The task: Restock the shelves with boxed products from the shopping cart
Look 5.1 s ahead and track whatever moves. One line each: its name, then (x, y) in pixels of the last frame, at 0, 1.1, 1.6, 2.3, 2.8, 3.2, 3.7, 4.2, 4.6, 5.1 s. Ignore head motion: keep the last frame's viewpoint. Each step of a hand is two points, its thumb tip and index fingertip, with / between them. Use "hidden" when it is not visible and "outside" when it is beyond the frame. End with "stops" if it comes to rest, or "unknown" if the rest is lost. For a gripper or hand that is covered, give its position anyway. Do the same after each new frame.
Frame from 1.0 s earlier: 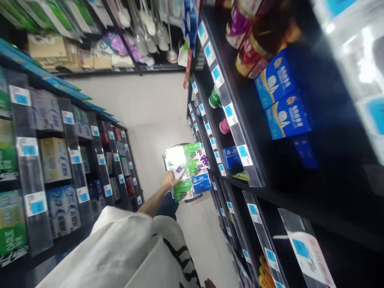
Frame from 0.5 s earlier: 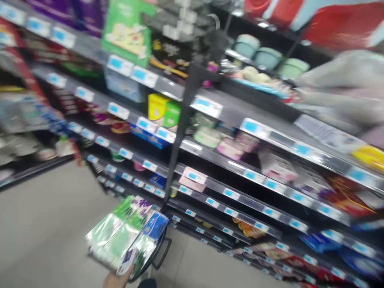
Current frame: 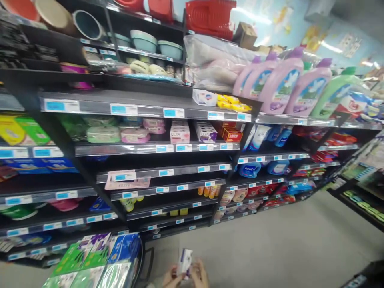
white and purple LUX soap box: (185, 262) (168, 254) (164, 263) (162, 267) (159, 259) (151, 267) (149, 271) (150, 272) (150, 271) (152, 268)
left hand: (183, 275)/(181, 269) (158, 277)/(159, 251) (156, 277)/(156, 252) (150, 274)/(157, 255) (150, 270)/(155, 247) (139, 283)/(148, 253) outside/(146, 256) outside/(148, 256) outside/(147, 256) (144, 280)/(147, 248)
right hand: (191, 267)/(192, 261) (177, 252)/(174, 264) (175, 255)/(172, 268) (174, 255)/(169, 261) (163, 266)/(169, 254) (150, 285)/(160, 254) outside/(160, 255) outside/(159, 258) outside/(159, 256) (150, 280)/(162, 259)

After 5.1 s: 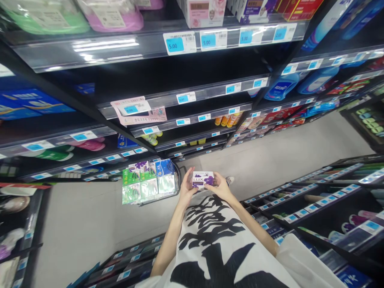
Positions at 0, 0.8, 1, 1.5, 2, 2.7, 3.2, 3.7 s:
white and purple LUX soap box: (203, 179) (204, 185) (205, 184) (206, 182) (211, 175) (236, 152) (294, 69) outside
left hand: (200, 186)/(192, 168) (202, 190)/(198, 175) (203, 190)/(200, 176) (204, 187)/(201, 173) (209, 183)/(206, 169) (238, 159)/(231, 149) (249, 138)/(248, 137) (241, 145)/(244, 144)
right hand: (205, 186)/(207, 174) (207, 173)/(207, 186) (207, 173)/(208, 186) unknown

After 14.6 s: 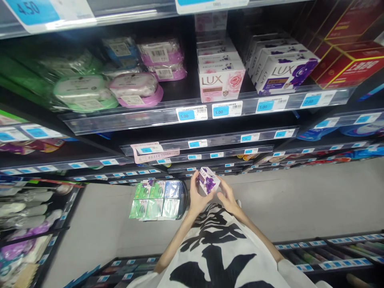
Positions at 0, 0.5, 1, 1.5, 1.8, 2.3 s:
white and purple LUX soap box: (209, 181) (209, 184) (211, 183) (212, 183) (227, 173) (348, 69)
left hand: (213, 192)/(199, 173) (215, 195)/(199, 174) (218, 193)/(205, 178) (217, 193)/(209, 181) (210, 191)/(205, 184) (203, 200)/(208, 201)
right hand: (216, 193)/(214, 175) (212, 196)/(212, 180) (218, 183)/(211, 187) (220, 183)/(212, 183) (233, 179)/(233, 168) (376, 67)/(375, 60)

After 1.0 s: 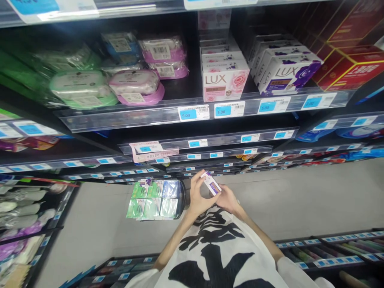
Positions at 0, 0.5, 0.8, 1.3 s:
white and purple LUX soap box: (211, 183) (212, 183) (228, 174) (353, 73)
left hand: (218, 193)/(205, 178) (217, 193)/(209, 181) (209, 191)/(205, 184) (203, 200)/(207, 201)
right hand: (217, 184)/(211, 187) (220, 183)/(212, 183) (233, 179)/(233, 168) (382, 72)/(379, 64)

